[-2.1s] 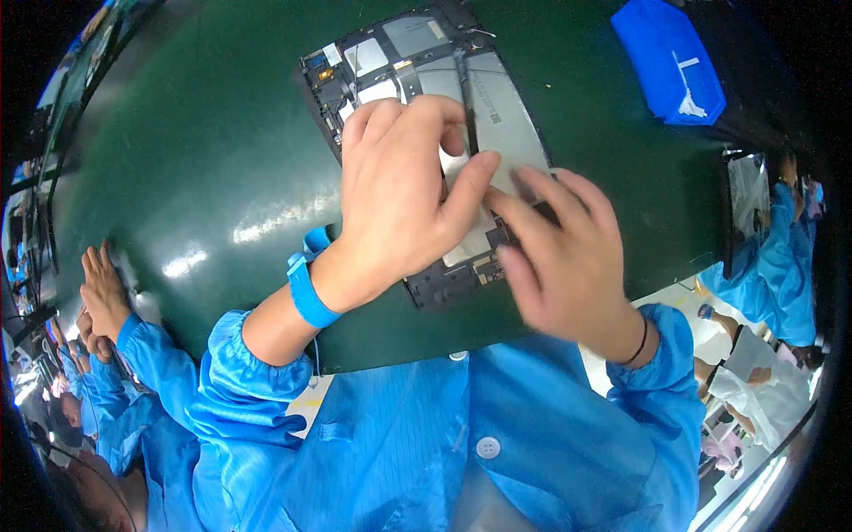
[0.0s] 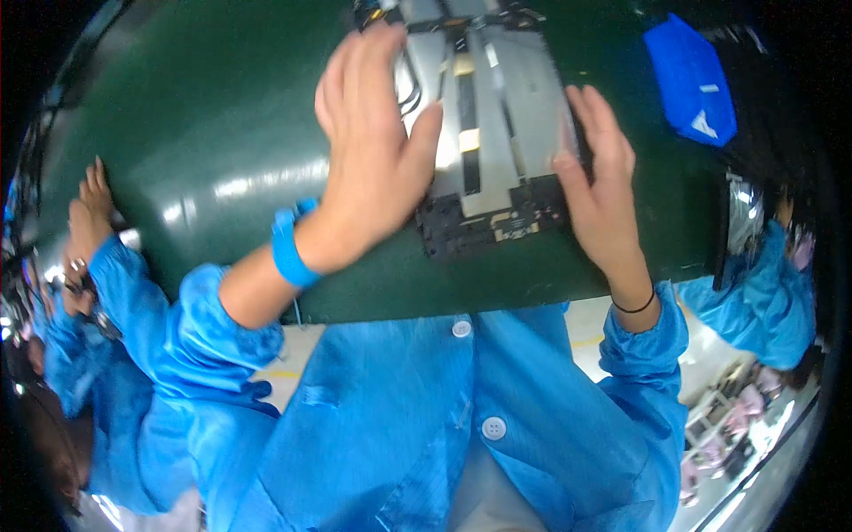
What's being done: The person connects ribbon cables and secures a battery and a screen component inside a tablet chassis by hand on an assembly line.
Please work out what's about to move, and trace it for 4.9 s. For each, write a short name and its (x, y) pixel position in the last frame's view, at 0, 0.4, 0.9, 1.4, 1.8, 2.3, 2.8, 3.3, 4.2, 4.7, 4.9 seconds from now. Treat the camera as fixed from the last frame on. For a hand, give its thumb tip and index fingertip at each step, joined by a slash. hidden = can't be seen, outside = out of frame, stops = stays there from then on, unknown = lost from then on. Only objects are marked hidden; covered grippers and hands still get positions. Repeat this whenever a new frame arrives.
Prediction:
open tablet chassis with silver battery: (477, 126) (504, 129) (501, 125) (473, 125) stops
narrow black ribbon cable: (506, 120) (506, 120) (506, 120) (506, 120) (517, 145) (514, 278) (543, 310) (561, 122) (558, 120) stops
left hand: (425, 113)/(402, 30) (429, 90)/(389, 19) (516, 139)/(493, 69) (528, 128)/(506, 55) (525, 105)/(524, 90) (498, 180)/(516, 176) (512, 234)/(529, 243) (545, 138)/(546, 119) (557, 117)/(545, 108) stops
right hand: (563, 155)/(586, 93) (583, 156)/(600, 97) (685, 96)/(599, 25) outside (657, 67)/(581, 46) (555, 170)/(542, 114) (566, 172)/(552, 122) (567, 217)/(563, 191) (563, 210)/(562, 187) (562, 216)/(561, 192) (560, 216)/(559, 195)

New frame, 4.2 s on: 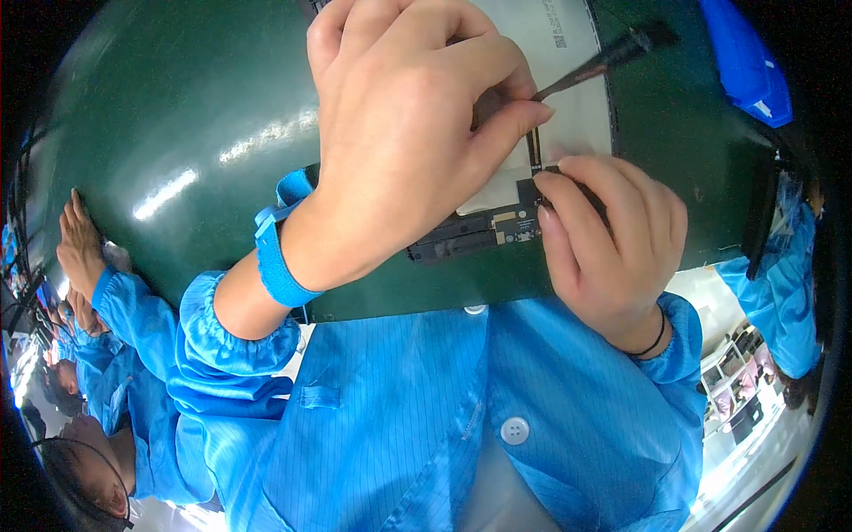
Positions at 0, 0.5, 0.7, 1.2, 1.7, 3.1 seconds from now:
open tablet chassis with silver battery: (487, 109) (487, 109) (487, 109) (487, 109) (487, 109) (451, 25)
narrow black ribbon cable: (545, 94) (535, 97) (536, 98) (501, 60) (501, 60) hidden
left hand: (544, 90)/(522, 83) (543, 100)/(518, 89) (539, 106)/(516, 96) (513, 202)/(513, 174) (540, 218)/(517, 115) (405, 90)/(319, 26)
right hand: (553, 203)/(551, 179) (552, 210)/(550, 186) (549, 211)/(547, 190) (542, 211)/(537, 185) (548, 209)/(544, 177) (580, 104)/(580, 40)

